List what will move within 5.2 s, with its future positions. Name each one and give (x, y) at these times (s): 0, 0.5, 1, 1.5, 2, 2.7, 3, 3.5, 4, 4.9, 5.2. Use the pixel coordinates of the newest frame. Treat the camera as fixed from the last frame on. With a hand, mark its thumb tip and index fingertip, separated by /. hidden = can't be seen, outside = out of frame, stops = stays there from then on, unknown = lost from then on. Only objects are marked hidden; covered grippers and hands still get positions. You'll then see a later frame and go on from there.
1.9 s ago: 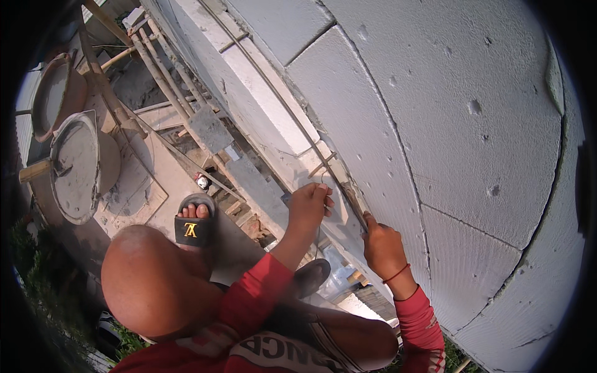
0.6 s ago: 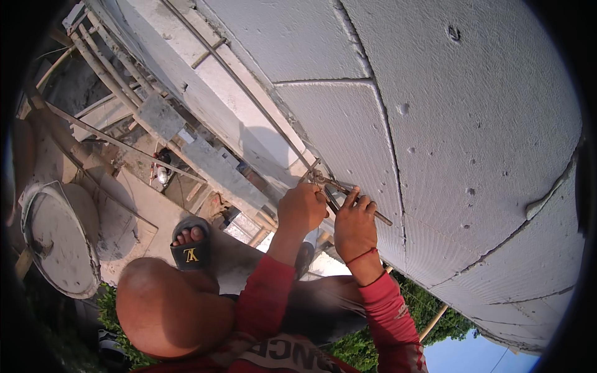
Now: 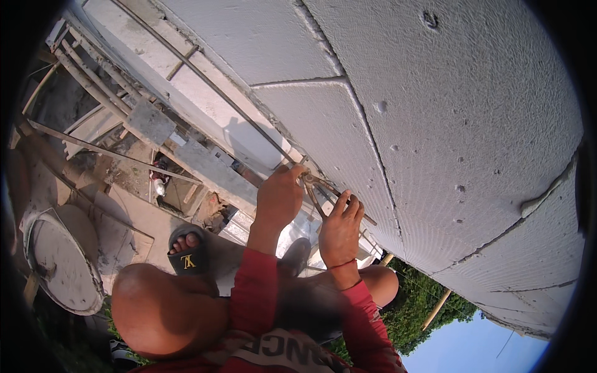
metal pincer pliers: (323, 191) (319, 193) (319, 193) (316, 196) (317, 210) (313, 212) (315, 207) (331, 200) (330, 193) (333, 188) (332, 189)
left hand: (295, 188)/(302, 170) (297, 177)/(305, 168) (296, 173)/(302, 170) (312, 177)/(315, 194) (316, 180)/(325, 181) (310, 180)/(329, 181) (309, 181)/(330, 179) (315, 188)/(327, 185) (319, 191)/(327, 188) (321, 193)/(331, 185) (318, 191)/(329, 184)
right hand: (334, 219)/(350, 194) (333, 223)/(345, 195) (334, 212)/(342, 195) (322, 215)/(326, 209) (330, 224)/(312, 221) (368, 243)/(366, 238) (322, 248)/(330, 228) (349, 241)/(342, 224) (349, 225)/(348, 212) (351, 215)/(351, 205) (343, 212)/(346, 206)

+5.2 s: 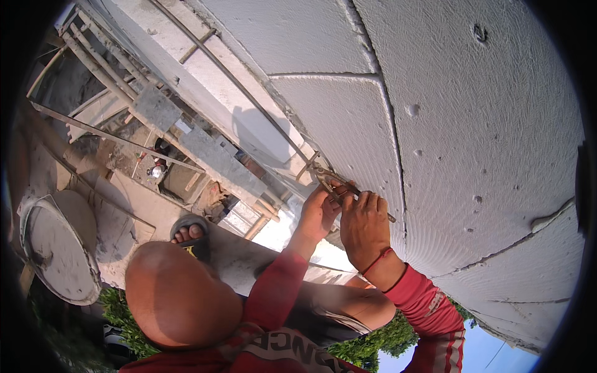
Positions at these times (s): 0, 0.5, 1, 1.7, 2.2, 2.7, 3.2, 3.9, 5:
metal pincer pliers: (341, 186) (331, 188) (338, 198) (341, 199) (337, 198) (331, 192) (336, 191) (332, 194) (342, 197)
left hand: (326, 188)/(338, 181) (310, 174)/(336, 173) (324, 163)/(328, 173) (335, 170)/(338, 177) (320, 171)/(334, 178) (324, 177)/(331, 176) (325, 173)/(339, 178) (325, 172)/(335, 178) (333, 163)/(335, 174)
right hand: (352, 210)/(355, 205) (346, 213)/(350, 201) (343, 221)/(355, 197) (345, 223)/(348, 226) (356, 220)/(351, 200) (339, 218)/(342, 211) (352, 220)/(353, 202) (347, 214)/(349, 195) (362, 222)/(366, 212)

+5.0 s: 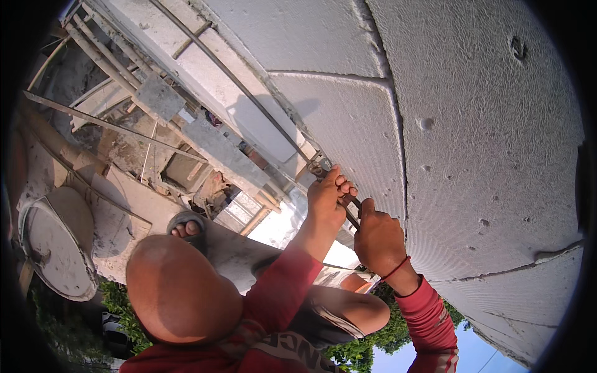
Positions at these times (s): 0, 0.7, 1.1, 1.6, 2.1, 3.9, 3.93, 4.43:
metal pincer pliers: (343, 199) (344, 206) (343, 201) (345, 204) (348, 208) (348, 214) (348, 211) (345, 203)
left hand: (335, 163)/(337, 174) (328, 169)/(331, 185) (342, 170)/(340, 179) (337, 170)/(342, 177) (342, 173)/(337, 188) stops
right hand: (362, 225)/(367, 215) (341, 223)/(346, 232) (360, 220)/(363, 214) (361, 218)/(365, 212) (351, 230)/(359, 220) (390, 248)/(387, 243) (387, 250)/(384, 245) (362, 237)/(373, 212)

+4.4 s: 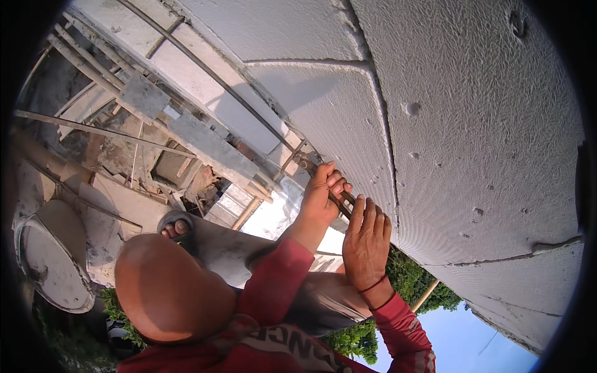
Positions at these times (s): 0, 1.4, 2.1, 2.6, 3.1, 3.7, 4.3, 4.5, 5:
metal pincer pliers: (334, 192) (334, 191) (332, 194) (321, 182) outside hidden hidden outside (196, 198)
left hand: (330, 161)/(327, 174) (325, 161)/(329, 169) (321, 162)/(332, 170) (299, 170)/(316, 171) unknown
right hand: (353, 226)/(363, 199) (339, 208)/(347, 205) (340, 196)/(331, 209) (326, 202)/(317, 188) (295, 307)/(242, 258) unknown

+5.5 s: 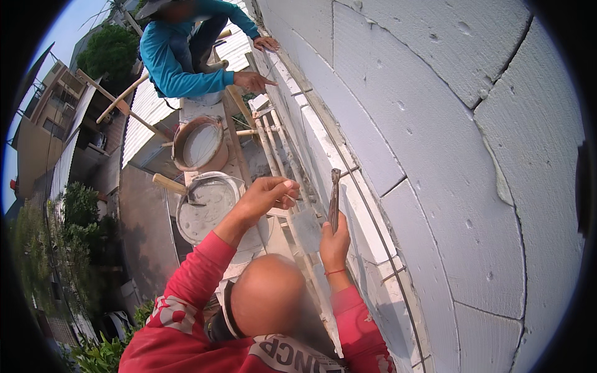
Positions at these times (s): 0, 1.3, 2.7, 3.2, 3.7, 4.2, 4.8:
metal pincer pliers: (334, 200) (283, 166) (261, 50) stops
left hand: (286, 178)/(292, 183) (281, 249)/(282, 244) (333, 341)/(339, 334) (343, 348)/(346, 338) (342, 350)/(352, 336) (343, 352)/(357, 340) (341, 347)/(358, 334)
right hand: (326, 223)/(332, 211) (278, 181)/(281, 187) (347, 299)/(350, 296) (372, 291)/(364, 292) (372, 274)/(363, 274) (372, 273)/(362, 272) (370, 278)/(367, 288)

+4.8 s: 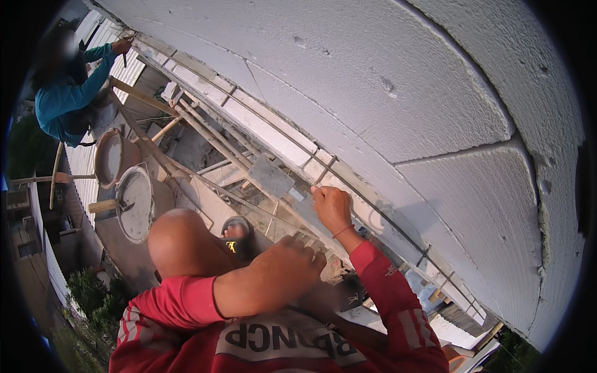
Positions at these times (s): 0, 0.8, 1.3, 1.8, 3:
left hand: (303, 277)/(316, 255) (332, 275)/(328, 269) (334, 297)/(332, 290) (325, 259)/(323, 253) unknown
right hand: (314, 188)/(319, 200) (324, 190)/(327, 202) (333, 210)/(332, 211) (385, 277)/(382, 274) unknown

